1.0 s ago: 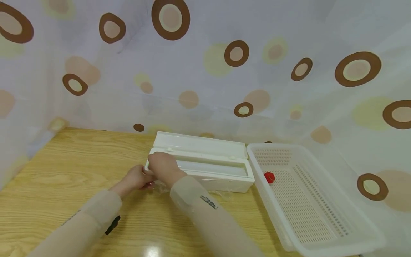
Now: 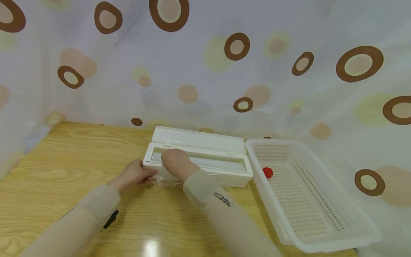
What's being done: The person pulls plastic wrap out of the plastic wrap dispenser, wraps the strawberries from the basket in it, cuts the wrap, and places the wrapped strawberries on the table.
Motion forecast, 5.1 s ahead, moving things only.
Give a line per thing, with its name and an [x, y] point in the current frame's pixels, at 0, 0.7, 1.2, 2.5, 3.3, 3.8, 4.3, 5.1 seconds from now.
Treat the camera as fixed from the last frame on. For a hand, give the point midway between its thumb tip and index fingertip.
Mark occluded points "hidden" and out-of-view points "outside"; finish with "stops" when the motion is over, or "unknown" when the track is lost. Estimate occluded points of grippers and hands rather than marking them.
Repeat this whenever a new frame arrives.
clear plastic wrap sheet: [168, 181] [171, 182] [180, 182] [181, 182] [186, 183] stops
right hand: [176, 162] [181, 166] [192, 164] [208, 165] [224, 167] [233, 168] [237, 169] [247, 169]

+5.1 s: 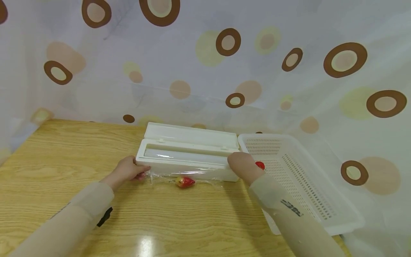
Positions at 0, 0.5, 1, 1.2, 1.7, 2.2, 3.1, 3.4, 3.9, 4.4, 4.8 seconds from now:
red and yellow strawberry with stem: [185, 182] [185, 182] [185, 182] [185, 182] [185, 182] [185, 182] [179, 186] [178, 185] [186, 183] [186, 174] [184, 170]
clear plastic wrap sheet: [182, 178] [182, 177] [183, 178] [182, 179] [181, 180] [181, 188] [180, 186] [179, 186] [183, 183] [184, 174] [185, 173]
right hand: [240, 163] [241, 163] [234, 163] [221, 169] [222, 173] [215, 184] [190, 185] [191, 186] [193, 186] [192, 175] [191, 173]

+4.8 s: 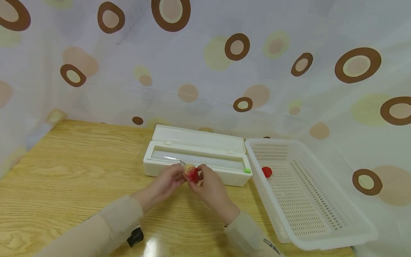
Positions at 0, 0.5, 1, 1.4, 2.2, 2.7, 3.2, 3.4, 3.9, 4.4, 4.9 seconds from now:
red and yellow strawberry with stem: [191, 173] [184, 165] [193, 179] [192, 180] [190, 174] [190, 173] [184, 170] [179, 168] [128, 146] [115, 154] [116, 153]
clear plastic wrap sheet: [191, 176] [189, 181] [193, 179] [192, 180] [190, 174] [190, 173] [184, 170] [179, 167] [128, 145] [115, 154] [116, 153]
left hand: [193, 167] [188, 156] [197, 165] [198, 167] [196, 161] [194, 160] [189, 161] [183, 157] [134, 139] [120, 146] [121, 145]
right hand: [197, 176] [195, 185] [204, 174] [203, 170] [201, 164] [198, 164] [192, 162] [190, 157] [201, 156] [207, 159] [221, 157]

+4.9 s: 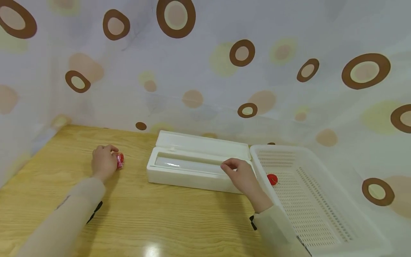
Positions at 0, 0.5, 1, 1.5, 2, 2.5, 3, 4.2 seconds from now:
clear plastic wrap sheet: hidden hidden [199, 169] [200, 167] [201, 165] [201, 162] [202, 160] [203, 154]
left hand: [124, 151] [165, 155] [169, 162] [168, 161] [169, 158] [169, 152] [169, 147] [171, 136]
right hand: [225, 164] [244, 174] [245, 178] [244, 171] [246, 165] [247, 161] [249, 156] [251, 146]

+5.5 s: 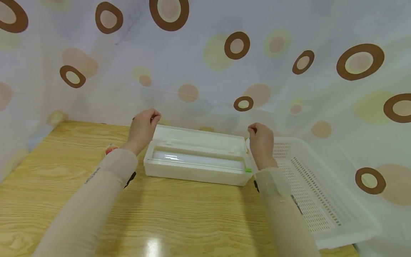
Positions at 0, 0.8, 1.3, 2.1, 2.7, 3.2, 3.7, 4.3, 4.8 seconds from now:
clear plastic wrap sheet: [202, 142] [203, 137] [205, 134] [205, 138] [205, 150] [200, 181] [197, 195] [193, 200] [193, 202]
left hand: [166, 118] [166, 109] [165, 103] [159, 106] [156, 123] [150, 189] [152, 217] [150, 226] [151, 226]
right hand: [252, 128] [258, 122] [262, 117] [270, 126] [276, 144] [258, 199] [247, 227] [244, 236] [245, 236]

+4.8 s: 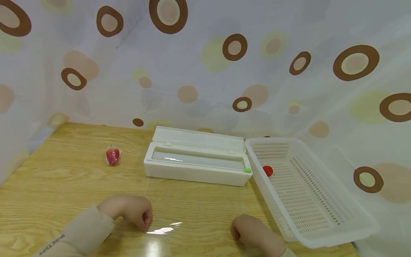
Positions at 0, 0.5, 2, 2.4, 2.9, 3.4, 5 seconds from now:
small red strawberry: [268, 171] [268, 171] [268, 171] [273, 179] [276, 178] [269, 146] [191, 205]
right hand: [244, 235] [249, 242] [270, 173] [273, 179] [278, 174] [270, 146] [197, 202]

